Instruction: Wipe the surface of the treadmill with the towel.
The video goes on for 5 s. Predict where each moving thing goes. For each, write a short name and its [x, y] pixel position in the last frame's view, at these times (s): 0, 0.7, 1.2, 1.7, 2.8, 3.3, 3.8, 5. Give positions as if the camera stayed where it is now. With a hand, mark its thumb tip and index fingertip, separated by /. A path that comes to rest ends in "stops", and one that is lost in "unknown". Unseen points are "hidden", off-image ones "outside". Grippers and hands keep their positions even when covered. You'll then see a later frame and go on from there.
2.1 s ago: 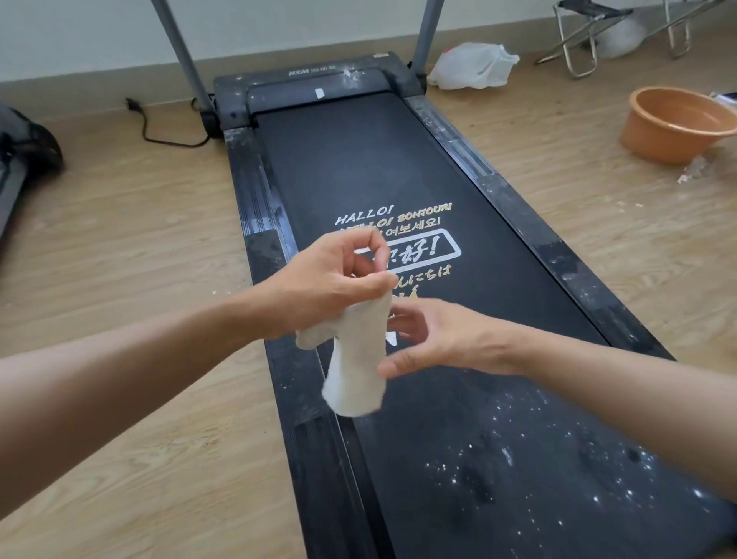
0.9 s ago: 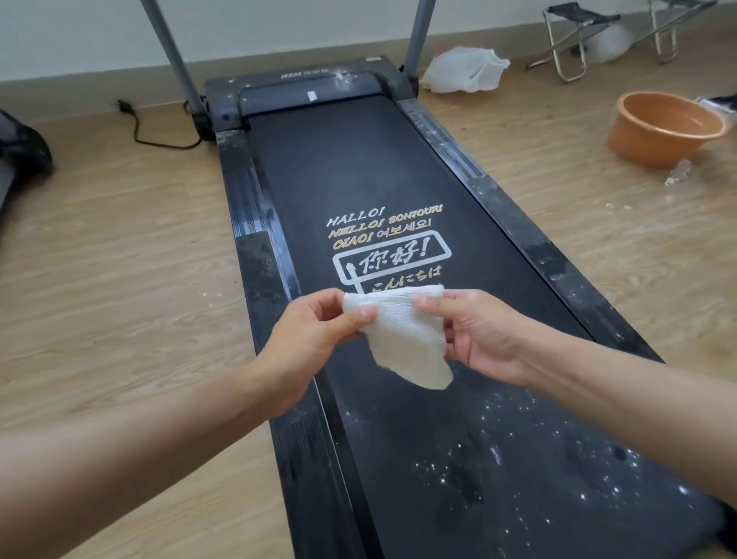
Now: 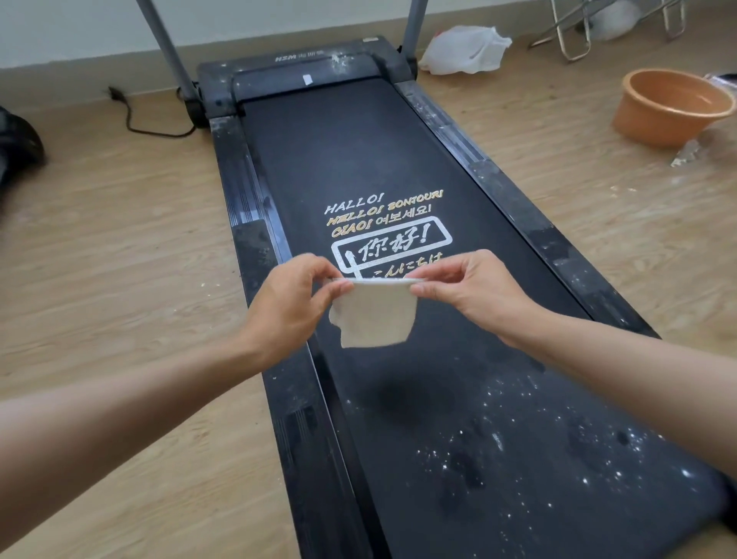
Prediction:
white towel: [375, 311] [383, 382] [349, 320] [358, 366] [473, 501] [529, 551] [481, 385] [495, 285]
left hand: [350, 279]/[341, 282] [314, 352]/[332, 349] [304, 301]/[310, 276] [304, 303]/[311, 275] [364, 362]/[320, 280] [387, 369]/[332, 282] [399, 368]/[334, 281] [409, 363]/[341, 280]
right hand: [412, 288]/[409, 277] [438, 412]/[412, 392] [321, 331]/[331, 295] [333, 368]/[339, 330] [446, 510]/[444, 451] outside/[485, 494] [454, 393]/[459, 350] [468, 296]/[465, 264]

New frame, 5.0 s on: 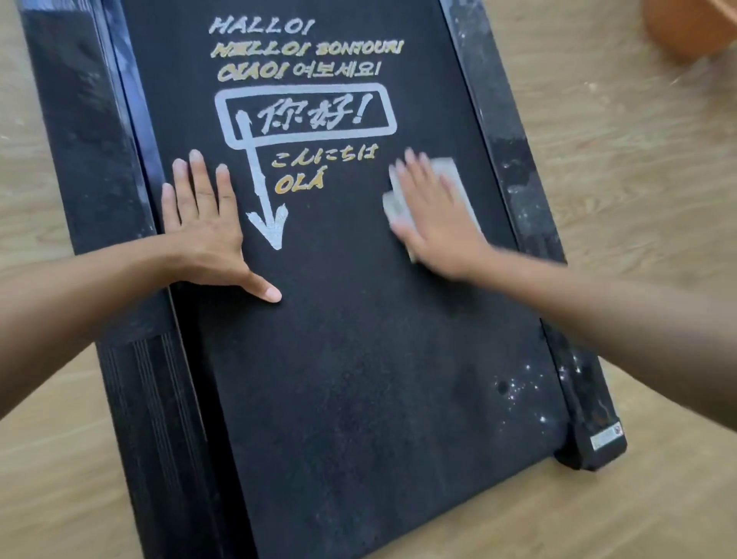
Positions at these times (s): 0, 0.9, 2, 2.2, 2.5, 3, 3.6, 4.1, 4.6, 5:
white towel: [431, 207] [523, 427] [464, 285] [490, 419] [487, 426] [550, 127] [489, 190] [203, 203] [475, 214] [227, 270]
left hand: [295, 300]/[218, 161] [296, 306]/[220, 165] [288, 304]/[226, 173] [289, 308]/[228, 182] [210, 313]/[121, 198] [196, 331]/[117, 189] [195, 326]/[116, 186] [187, 320]/[99, 181] [187, 323]/[102, 185] [182, 342]/[106, 187]
right hand: [394, 217]/[402, 171] [485, 426]/[492, 376] [415, 291]/[441, 239] [450, 422]/[457, 366] [471, 400]/[484, 391] [575, 164]/[578, 154] [437, 189]/[473, 153] [148, 229]/[147, 171] [442, 204]/[471, 179] [183, 301]/[175, 246]

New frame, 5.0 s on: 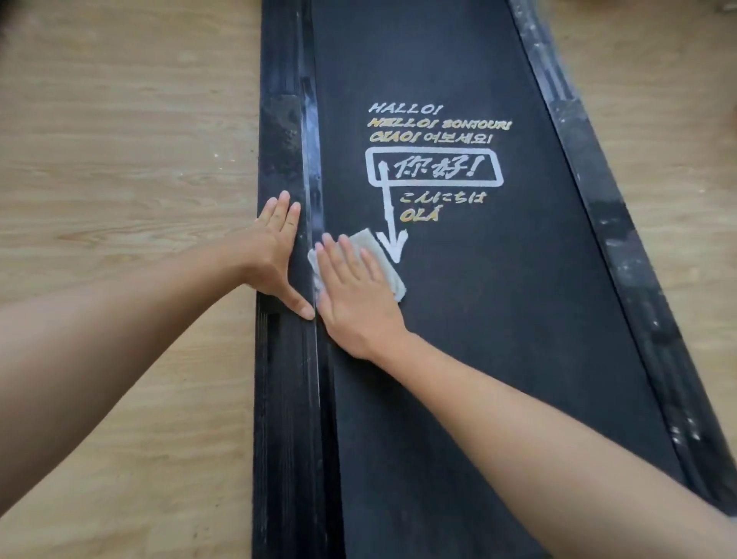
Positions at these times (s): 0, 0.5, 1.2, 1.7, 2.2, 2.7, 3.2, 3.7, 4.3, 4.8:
white towel: [357, 271] [580, 288] [590, 312] [367, 329] [607, 344] [382, 391] [582, 378] [475, 396] [369, 430] [637, 428]
left hand: [320, 317]/[291, 198] [315, 323]/[287, 201] [291, 323]/[291, 198] [292, 321]/[294, 220] [316, 381]/[362, 282] [314, 376]/[358, 279] [311, 381]/[356, 284] [313, 373]/[355, 275] stops
right hand: [322, 288]/[323, 247] [550, 274]/[575, 255] [556, 309]/[560, 276] [334, 352]/[339, 301] [581, 338]/[598, 309] [365, 428]/[351, 370] [546, 380]/[574, 346] [462, 431]/[440, 372] [344, 466]/[347, 394] [605, 420]/[620, 383]

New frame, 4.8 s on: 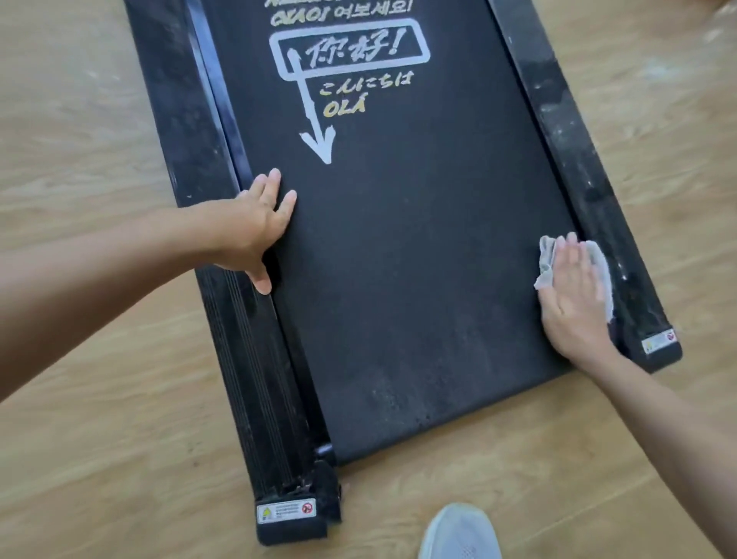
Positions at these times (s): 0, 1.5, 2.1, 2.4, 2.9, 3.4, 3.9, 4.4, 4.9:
white towel: [575, 279] [574, 292] [376, 379] [588, 312] [366, 413] [591, 322] [348, 372] [580, 294] [359, 395]
right hand: [547, 278]/[561, 243] [542, 302]/[549, 261] [361, 411]/[342, 364] [558, 317]/[571, 280] [338, 448]/[332, 393] [568, 327]/[579, 292] [322, 403]/[315, 351] [557, 289]/[569, 257] [335, 428]/[321, 378]

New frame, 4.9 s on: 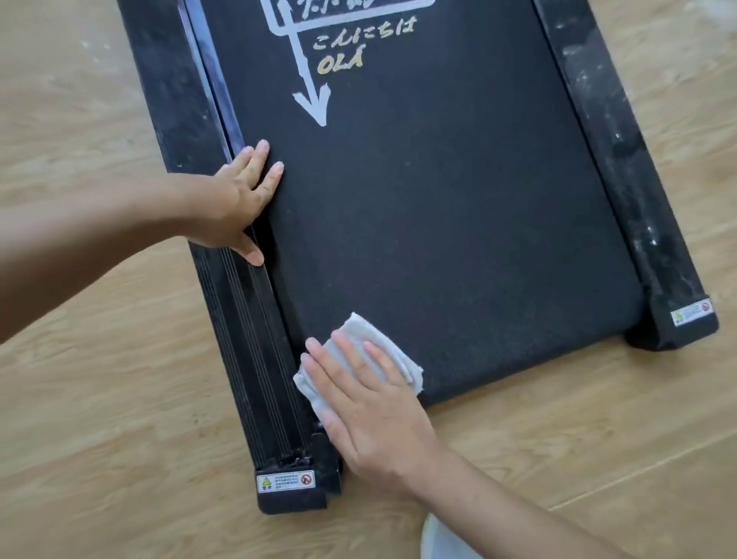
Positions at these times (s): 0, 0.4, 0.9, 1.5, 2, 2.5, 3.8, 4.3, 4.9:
white towel: [358, 369] [396, 216] [397, 230] outside outside outside [270, 190] [201, 15] [253, 153]
left hand: [265, 263]/[275, 158] [262, 261]/[274, 155] [252, 240]/[240, 178] outside outside outside outside [204, 206]/[162, 107] [195, 268]/[178, 164]
right hand: [333, 401]/[318, 352] [368, 233]/[355, 192] [392, 226]/[389, 201] outside outside outside [313, 240]/[283, 219] [236, 84]/[208, 37] [265, 216]/[255, 168]

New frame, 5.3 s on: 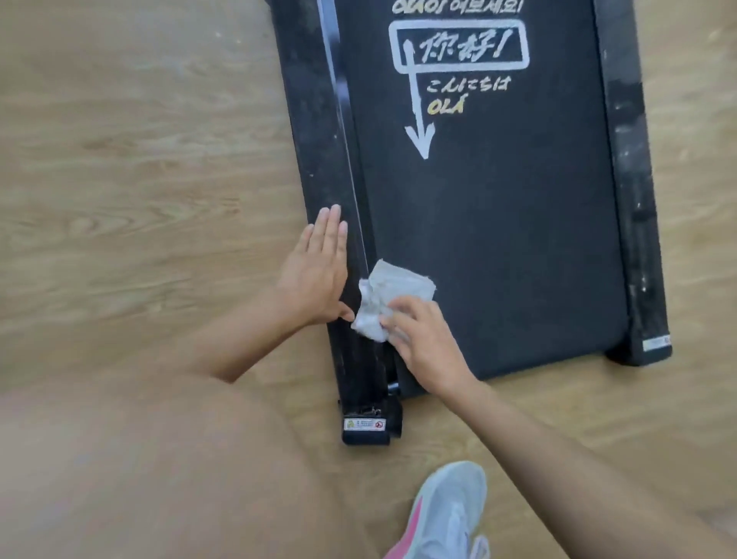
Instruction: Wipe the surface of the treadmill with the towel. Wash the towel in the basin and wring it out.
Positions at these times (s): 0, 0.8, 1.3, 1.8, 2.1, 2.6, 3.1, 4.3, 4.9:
white towel: [391, 297] outside hidden hidden hidden hidden hidden hidden hidden
left hand: [359, 307]/[339, 217] outside/[364, 424] unknown
right hand: [392, 336]/[383, 325] outside unknown

